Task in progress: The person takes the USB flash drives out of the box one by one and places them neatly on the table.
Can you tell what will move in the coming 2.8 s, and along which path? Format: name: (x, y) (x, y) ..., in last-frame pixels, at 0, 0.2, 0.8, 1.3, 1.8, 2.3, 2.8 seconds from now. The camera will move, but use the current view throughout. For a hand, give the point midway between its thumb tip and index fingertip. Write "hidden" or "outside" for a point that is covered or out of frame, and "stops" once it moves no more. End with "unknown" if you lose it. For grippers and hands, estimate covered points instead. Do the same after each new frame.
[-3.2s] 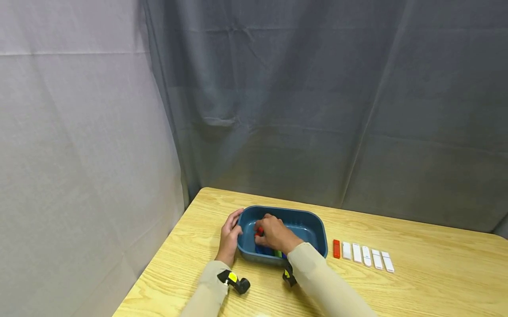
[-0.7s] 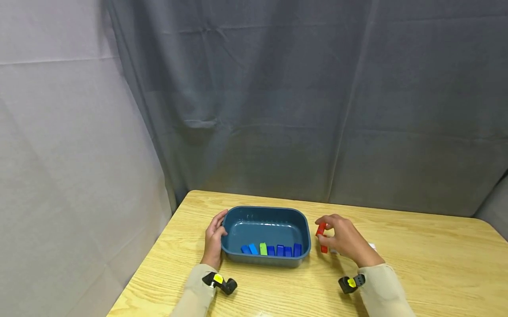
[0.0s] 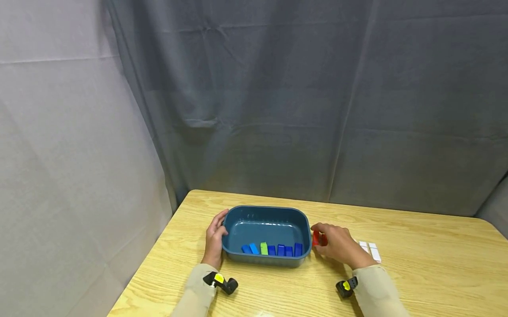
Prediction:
right hand: (319, 236) (318, 238) (319, 239) (318, 238) (318, 238) (319, 233) (310, 221)

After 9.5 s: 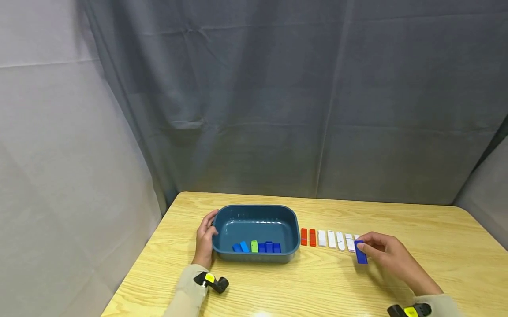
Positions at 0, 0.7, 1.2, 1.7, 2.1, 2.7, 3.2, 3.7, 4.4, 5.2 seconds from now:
dark blue USB flash drive: (360, 252) (370, 266) (369, 269) stops
right hand: (360, 240) (369, 254) (369, 256) (369, 256) (369, 256) (369, 257) (369, 257) (370, 256) (370, 255) (345, 236)

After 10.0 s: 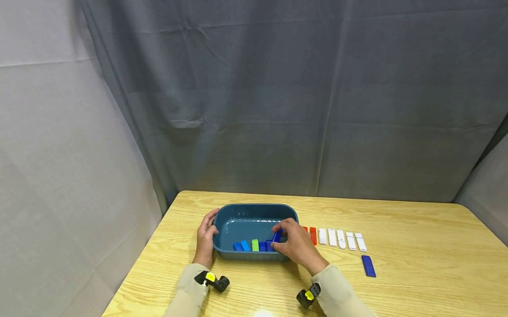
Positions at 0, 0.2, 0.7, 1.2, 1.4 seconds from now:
dark blue USB flash drive: (276, 237) (276, 236) (275, 233) (281, 230) (290, 229)
right hand: (279, 236) (279, 234) (279, 228) (285, 227) (294, 226)

